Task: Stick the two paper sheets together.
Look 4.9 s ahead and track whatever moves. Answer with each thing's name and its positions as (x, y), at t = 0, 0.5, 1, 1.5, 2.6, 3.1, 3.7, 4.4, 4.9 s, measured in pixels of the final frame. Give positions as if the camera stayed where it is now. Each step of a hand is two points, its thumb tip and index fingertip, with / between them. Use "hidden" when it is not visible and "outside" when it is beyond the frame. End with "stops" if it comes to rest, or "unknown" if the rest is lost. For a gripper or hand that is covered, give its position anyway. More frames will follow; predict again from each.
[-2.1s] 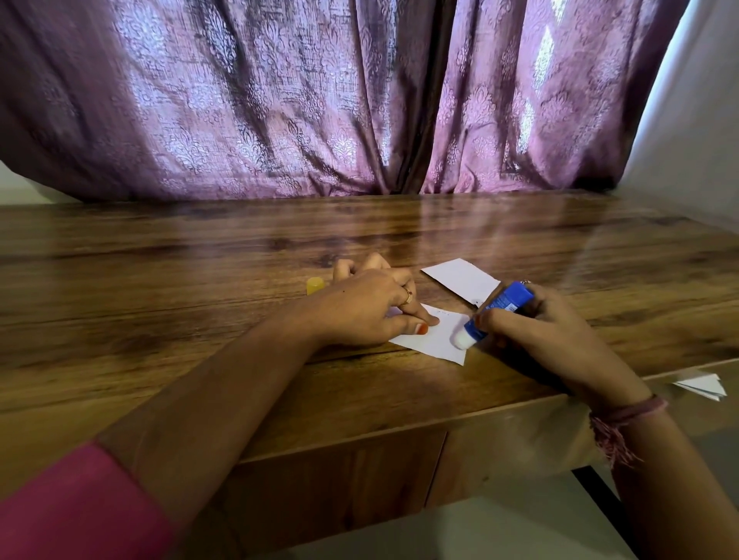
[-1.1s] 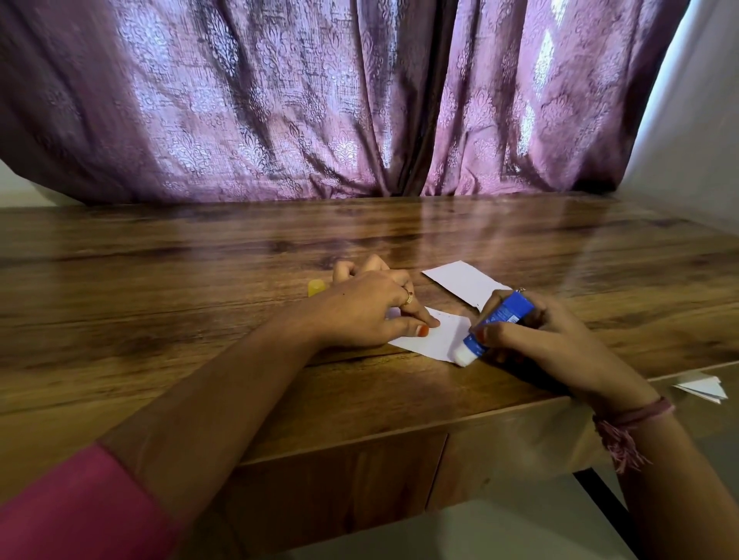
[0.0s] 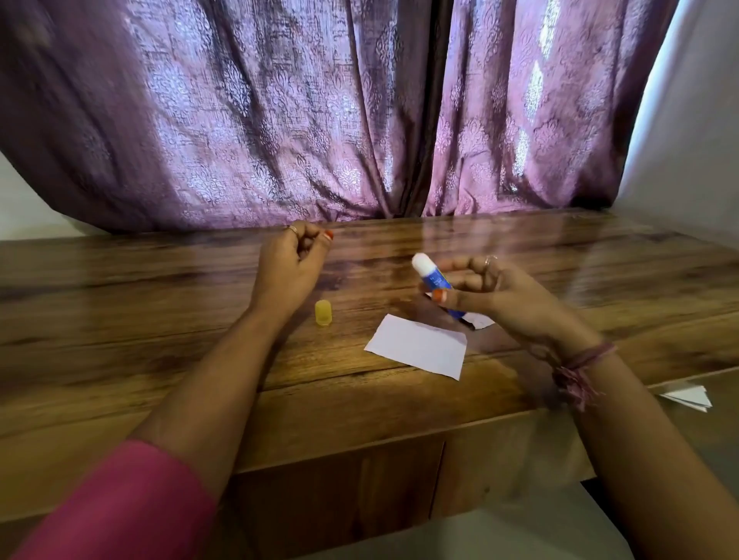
blue glue stick: (439, 284) (352, 280) (342, 281) (340, 273) stops
white paper sheet: (418, 345) (418, 345) (418, 345) (418, 345) (418, 347) (426, 349) (438, 356) stops
white paper sheet with dark printed back: (478, 320) (478, 320) (478, 320) hidden (466, 305) (481, 285) (463, 290) (441, 316) (438, 307)
left hand: (326, 234)/(329, 241) (321, 238)/(320, 248) (322, 239)/(321, 249) (314, 235)/(313, 248) (391, 324)/(399, 318) (402, 329)/(365, 353) (387, 312)/(406, 320) (379, 324)/(404, 330) (384, 329)/(396, 321)
right hand: (435, 299)/(429, 273) (350, 291)/(353, 283) (343, 291)/(345, 287) (378, 292)/(360, 270) (467, 308)/(489, 277) (486, 285)/(492, 276) (480, 297)/(471, 282) (478, 321)/(458, 305) (471, 308)/(456, 296)

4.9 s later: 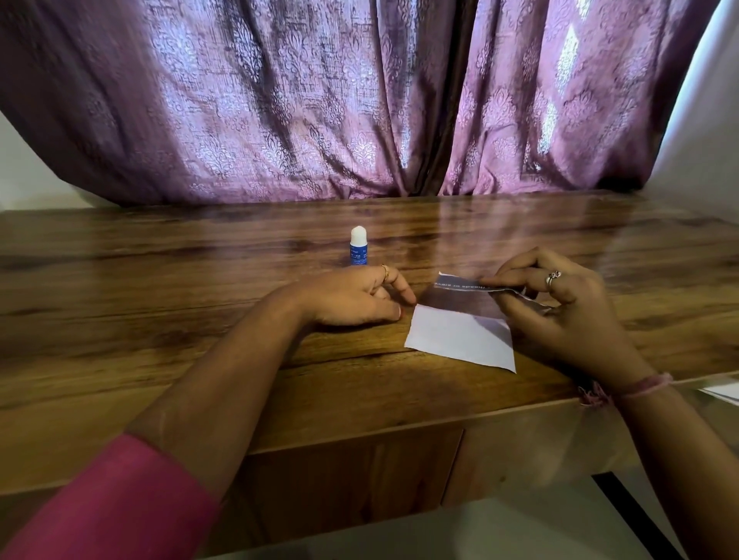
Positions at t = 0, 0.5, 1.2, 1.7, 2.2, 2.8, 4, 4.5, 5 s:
white paper sheet with dark printed back: (471, 284) (498, 247) (460, 294) (460, 284) (455, 301) (447, 317) (444, 321) stops
left hand: (400, 310)/(413, 302) (423, 279)/(421, 260) (425, 270)/(414, 279) (423, 267)/(411, 269) (407, 303)/(409, 306) (404, 293)/(407, 309) (401, 317)/(406, 309) (411, 324)/(409, 313) (411, 326)/(408, 312)
right hand: (495, 290)/(480, 277) (514, 239)/(516, 213) (479, 264)/(479, 255) (467, 305)/(446, 275) (481, 313)/(460, 305) (484, 319)/(451, 316) (473, 331)/(446, 329) (469, 334)/(442, 332) (469, 336)/(441, 335)

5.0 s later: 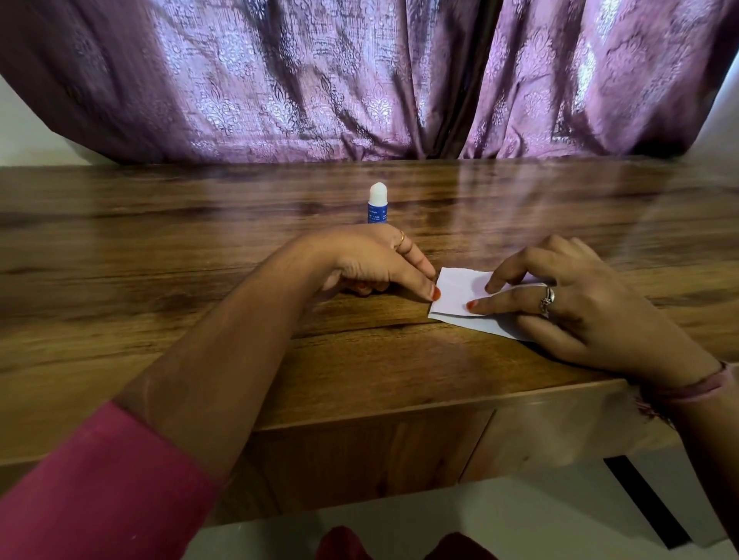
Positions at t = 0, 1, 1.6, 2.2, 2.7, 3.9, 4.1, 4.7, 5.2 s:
white paper sheet with dark printed back: (475, 292) (474, 295) (474, 296) (472, 296) (473, 297) (491, 306) stops
right hand: (504, 308)/(470, 305) (502, 309)/(467, 306) (500, 311)/(467, 310) (499, 312)/(466, 309) (509, 306)/(473, 294) (561, 334)/(543, 326) stops

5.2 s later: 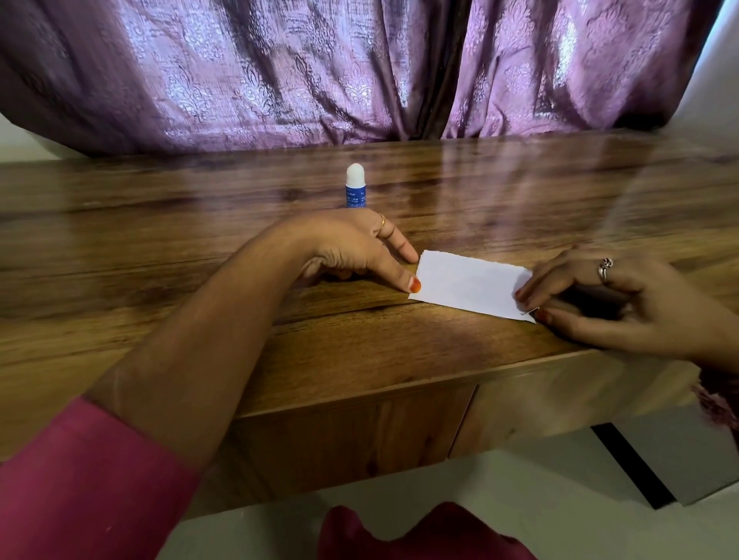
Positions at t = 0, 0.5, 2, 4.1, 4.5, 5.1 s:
white paper sheet with dark printed back: (471, 284) (473, 284) (489, 278) (475, 272) stops
left hand: (416, 288)/(414, 264) (416, 286)/(416, 264) (508, 327)/(533, 308) (457, 315)/(490, 309) (466, 312)/(499, 304) (475, 315)/(501, 307)
right hand: (543, 310)/(526, 304) (554, 305)/(533, 317) (585, 273)/(536, 318) unknown

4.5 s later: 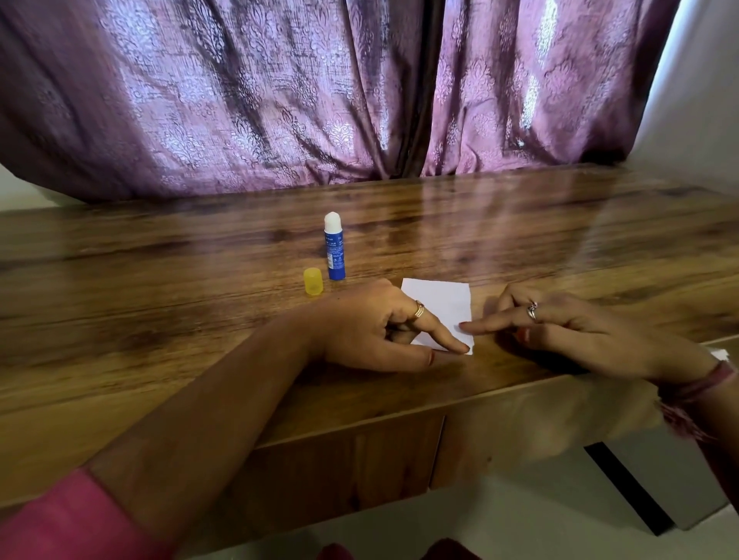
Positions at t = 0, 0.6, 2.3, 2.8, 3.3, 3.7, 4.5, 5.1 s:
white paper sheet with dark printed back: (440, 309) (439, 308) (471, 316) (453, 303) (453, 303) (453, 304) (459, 299) (460, 301)
left hand: (432, 347)/(463, 338) (442, 349)/(467, 341) (469, 370)/(495, 336) (474, 375)/(489, 328) (483, 371)/(496, 333) (486, 372)/(500, 334) (446, 313)/(421, 313) (436, 344)/(462, 332)

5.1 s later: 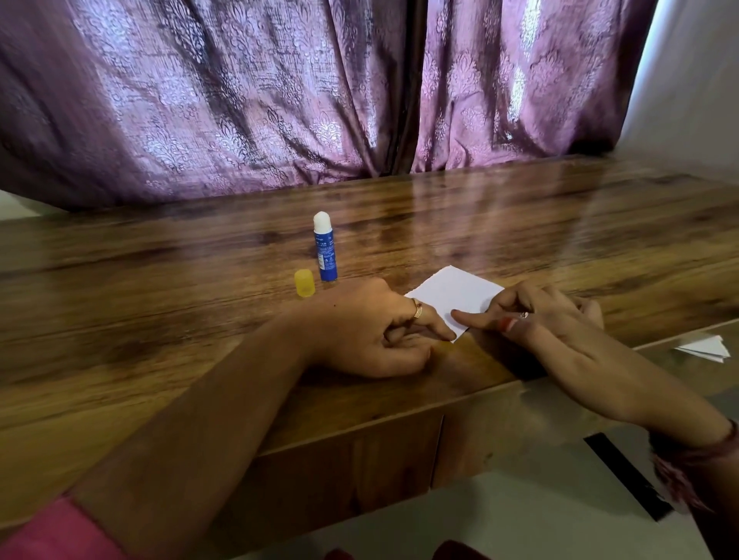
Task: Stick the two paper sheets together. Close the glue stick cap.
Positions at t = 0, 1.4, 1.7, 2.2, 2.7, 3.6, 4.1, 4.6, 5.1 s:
blue glue stick: (324, 246) (324, 246) (324, 246) (324, 246) (324, 246) (324, 246) (323, 247) (323, 246) (321, 214)
white paper sheet with dark printed back: (454, 298) (457, 301) (456, 284) (450, 304) (449, 304) (418, 275) (414, 281) stops
left hand: (430, 343)/(457, 329) (431, 336)/(453, 311) (427, 337)/(439, 321) (426, 332)/(435, 321) (423, 335)/(437, 315) (282, 204)/(279, 213) (326, 253)/(325, 232) (341, 262)/(344, 240) (340, 220)/(332, 207)
right hand: (508, 317)/(447, 319) (513, 304)/(465, 274) (441, 323)/(399, 290) (475, 288)/(445, 260) (481, 318)/(441, 296) (451, 269)/(421, 243) (384, 218)/(369, 216) (365, 240)/(350, 239) (347, 249)/(335, 238)

